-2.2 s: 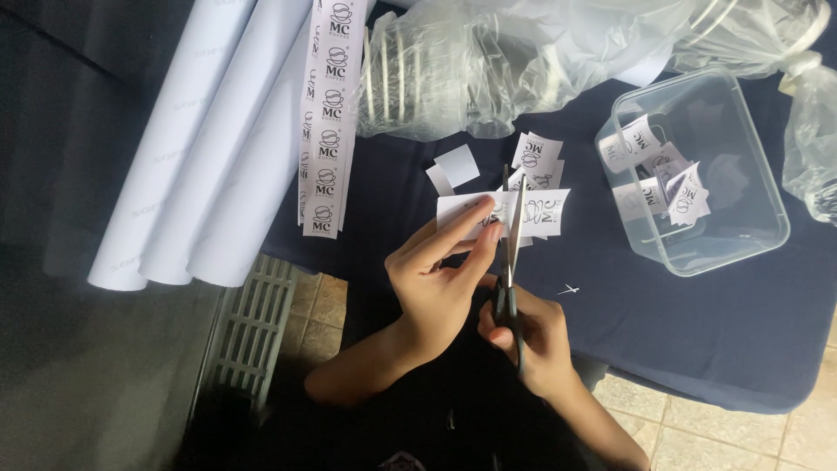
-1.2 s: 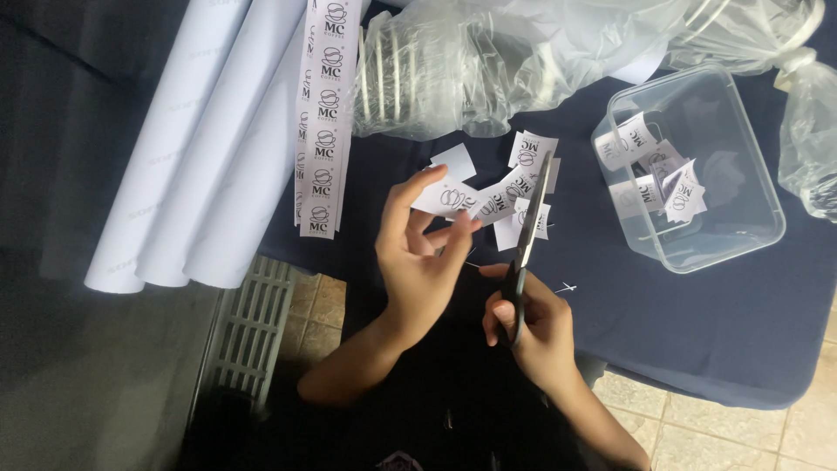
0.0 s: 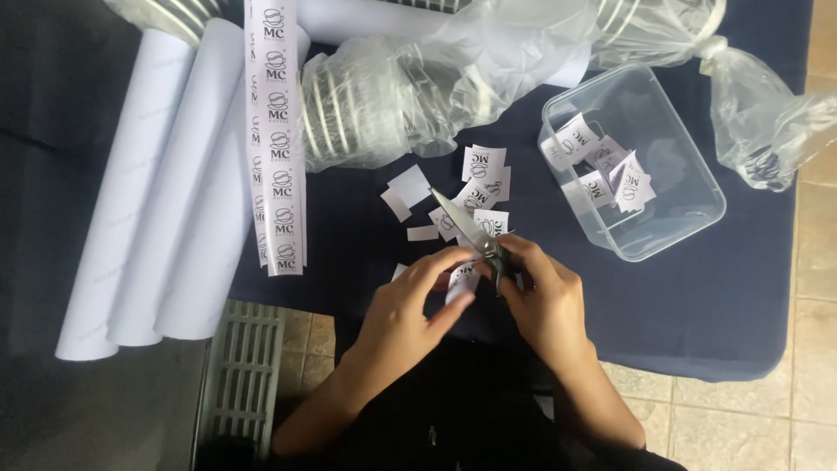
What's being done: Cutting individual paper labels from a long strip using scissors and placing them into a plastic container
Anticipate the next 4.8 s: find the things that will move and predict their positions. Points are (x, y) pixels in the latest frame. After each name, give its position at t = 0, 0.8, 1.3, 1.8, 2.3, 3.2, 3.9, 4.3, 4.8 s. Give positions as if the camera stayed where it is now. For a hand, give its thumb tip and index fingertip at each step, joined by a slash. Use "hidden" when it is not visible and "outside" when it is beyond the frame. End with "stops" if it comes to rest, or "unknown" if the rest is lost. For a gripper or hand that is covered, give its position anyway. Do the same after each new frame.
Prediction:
black-handled scissors: (487, 246) (498, 292) (483, 294) (484, 294) (484, 293) (484, 295) (486, 296) (483, 293) (480, 289)
short MC label piece: (463, 279) (441, 223) (443, 246) (443, 246) (443, 246) (444, 248) (446, 251) (443, 246) (438, 239)
left hand: (473, 292)/(475, 251) (429, 233)/(420, 213) (446, 249)/(434, 232) (447, 250)/(434, 231) (448, 250)/(436, 231) (450, 252)/(437, 233) (451, 255)/(439, 237) (446, 252)/(434, 230) (440, 247)/(430, 223)
right hand: (487, 268)/(500, 242) (498, 365)/(473, 311) (481, 366)/(453, 309) (481, 364)/(454, 311) (482, 364)/(452, 308) (484, 365)/(452, 307) (485, 366)/(451, 305) (480, 358)/(454, 308) (474, 347)/(456, 312)

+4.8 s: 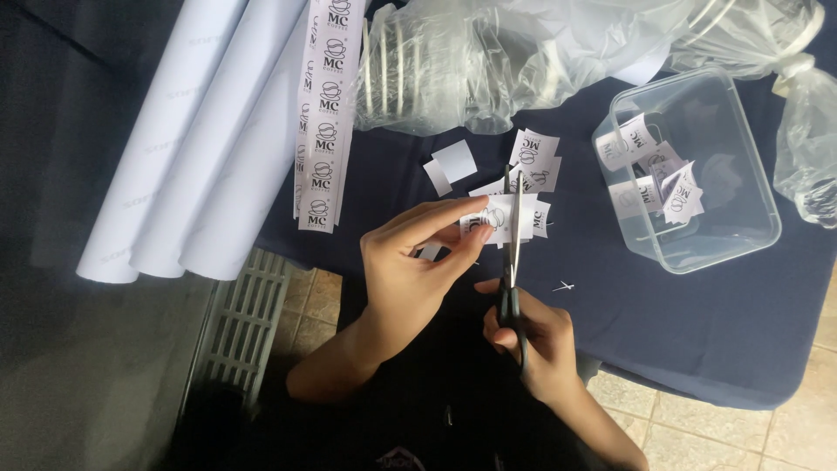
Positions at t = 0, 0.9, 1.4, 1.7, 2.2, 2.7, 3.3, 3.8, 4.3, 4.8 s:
black-handled scissors: (511, 277) (609, 264) (604, 258) (607, 255) (563, 216) hidden hidden (595, 257) stops
short MC label piece: (488, 218) (472, 200) (461, 205) (430, 205) (425, 204) (424, 209) (422, 206) (418, 204) (424, 205) (411, 191)
bunch of cut MC labels: (532, 177) (532, 177) (532, 177) (532, 177) (532, 177) (524, 201) (499, 205) (535, 167) (522, 165) (518, 143)
left hand: (487, 227)/(483, 201) (471, 203)/(477, 173) (463, 205)/(461, 199) (431, 202)/(429, 201) (425, 201)/(431, 189) (427, 207)/(432, 189) (423, 207)/(424, 190) (419, 205)/(422, 192) (423, 206)/(423, 188) (411, 195)/(414, 172)
right hand: (503, 333)/(481, 297) (633, 308)/(639, 276) (620, 290)/(633, 260) (609, 277)/(620, 248) (555, 246)/(561, 207) (525, 242)/(530, 204) (488, 220)/(493, 194) (545, 166)/(553, 167) (505, 183)/(521, 135) (500, 147)/(505, 123)

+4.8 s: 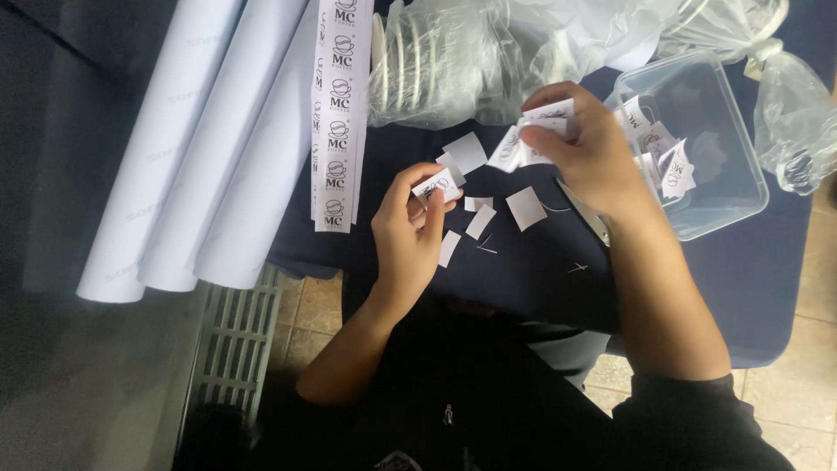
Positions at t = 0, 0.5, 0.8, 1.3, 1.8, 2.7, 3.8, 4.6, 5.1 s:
black-handled scissors: (600, 230) (600, 230) (600, 230) (600, 230) hidden hidden (602, 232) (647, 266) (647, 268)
short MC label piece: (437, 187) (466, 188) (484, 194) hidden hidden hidden hidden hidden hidden
bunch of cut MC labels: (536, 133) (482, 177) (499, 190) (677, 173) stops
square paper label: (466, 153) (466, 153) (466, 153) (466, 153) (477, 156) (503, 157) hidden hidden hidden
blank square paper piece: (526, 208) (526, 208) (526, 208) (526, 208) (532, 209) (578, 195) (542, 212) (569, 190) (596, 169)
small paper scraps: (480, 218) (480, 218) (480, 218) (480, 218) (480, 218) (480, 218) (497, 203) (530, 197) (555, 193)
left hand: (437, 190)/(440, 168) (464, 190)/(455, 149) (485, 200)/(479, 150) (456, 193)/(464, 168) (472, 164)/(471, 129) (497, 157)/(519, 123) (539, 263)/(542, 171) (633, 157)/(617, 135) (525, 169)/(568, 161)
right hand: (520, 138)/(523, 116) (489, 189)/(482, 145) (504, 191)/(503, 149) (694, 186)/(706, 144) (534, 230)/(528, 188) (581, 195)/(578, 192) (583, 269)/(589, 224) (655, 293)/(657, 276) (672, 308)/(663, 279)

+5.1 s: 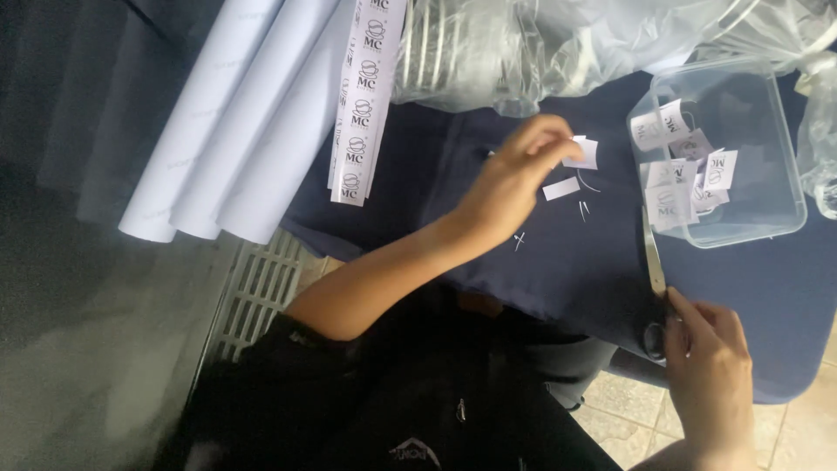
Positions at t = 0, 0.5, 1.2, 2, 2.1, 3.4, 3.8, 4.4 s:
black-handled scissors: (658, 281) (651, 286) (645, 289) (596, 267) (573, 244) (712, 214) (682, 218) (689, 221)
long MC label strip: (368, 76) (368, 76) (368, 59) (310, 80) (346, 92) (490, 89) (449, 134) (457, 139)
blank square paper piece: (582, 153) (614, 142) stops
small paper scraps: (561, 188) (552, 188) (576, 177) (576, 177) (576, 177) hidden hidden (576, 177)
left hand: (536, 163)/(576, 156) (566, 257)/(585, 172) (380, 105)/(342, 65) (298, 81)/(296, 60) (336, 109)/(369, 101) (567, 181)/(569, 181) (608, 163)/(605, 155) (565, 171)/(561, 164)
right hand: (677, 324)/(672, 292) (645, 339)/(663, 295) (650, 345)/(657, 316) (564, 321)/(557, 286) (538, 295)/(536, 261) (619, 195)/(653, 203) (587, 214)/(618, 217) (596, 221)/(619, 223)

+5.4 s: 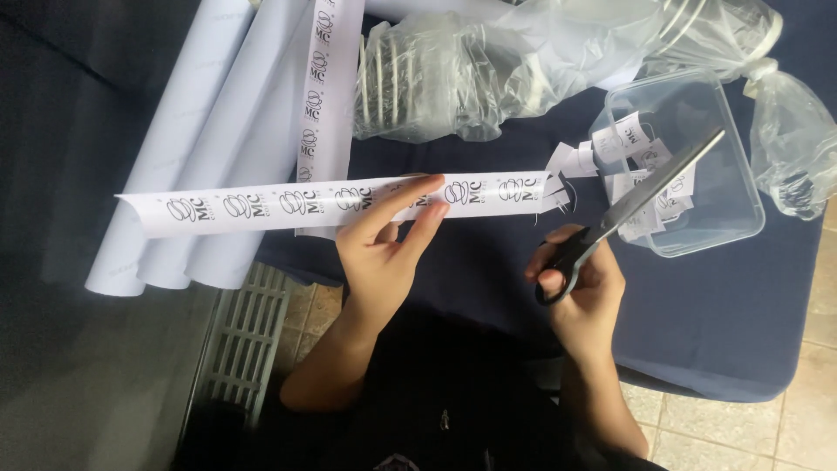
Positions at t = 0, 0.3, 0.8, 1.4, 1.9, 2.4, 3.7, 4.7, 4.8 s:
black-handled scissors: (603, 226) (577, 242) (551, 258) (504, 268) (504, 263) (501, 266) (500, 264) (499, 248) (498, 247)
long MC label strip: (351, 200) (343, 205) (333, 207) (347, 202) (355, 212) (346, 214) (352, 221) (356, 203) (357, 199)
left hand: (446, 206)/(440, 180) (451, 212)/(440, 191) (438, 207)/(417, 175) (458, 200)/(443, 164) (462, 218)/(448, 180) (458, 216)/(440, 178) (461, 222)/(444, 185) (460, 203)/(440, 167) (459, 201)/(440, 165)
right hand: (537, 271)/(549, 239) (506, 285)/(523, 253) (513, 318)/(509, 272) (498, 331)/(465, 274) (494, 324)/(466, 263) (494, 328)/(463, 267) (489, 323)/(465, 274) (477, 297)/(469, 271) (474, 290)/(469, 271)

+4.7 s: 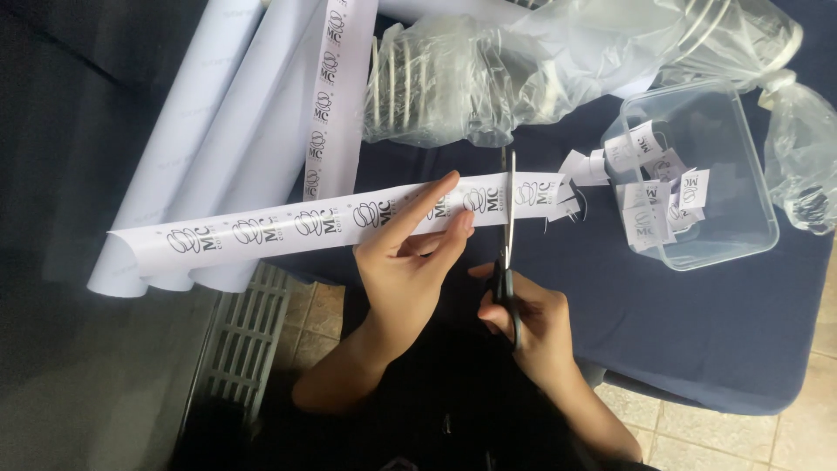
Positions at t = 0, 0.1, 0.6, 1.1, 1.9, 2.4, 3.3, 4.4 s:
black-handled scissors: (506, 262) (505, 260) (504, 248) (505, 269) (503, 273) (615, 243) (565, 273) (530, 281)
long MC label strip: (364, 215) (365, 211) (338, 204) (343, 199) (373, 198) (357, 200) (337, 202) (395, 209)
left hand: (470, 218)/(450, 180) (469, 214)/(450, 178) (461, 199)/(448, 164) (456, 195)/(436, 158) (462, 192)/(452, 160) (438, 189)/(425, 157) (418, 194)/(405, 166) (494, 217)/(482, 182)
right hand: (483, 312)/(475, 283) (480, 304)/(475, 283) (476, 285)/(478, 275) (499, 325)/(468, 286) (494, 335)/(469, 283) (568, 258)/(553, 281) (557, 310)/(522, 283) (515, 342)/(495, 302)

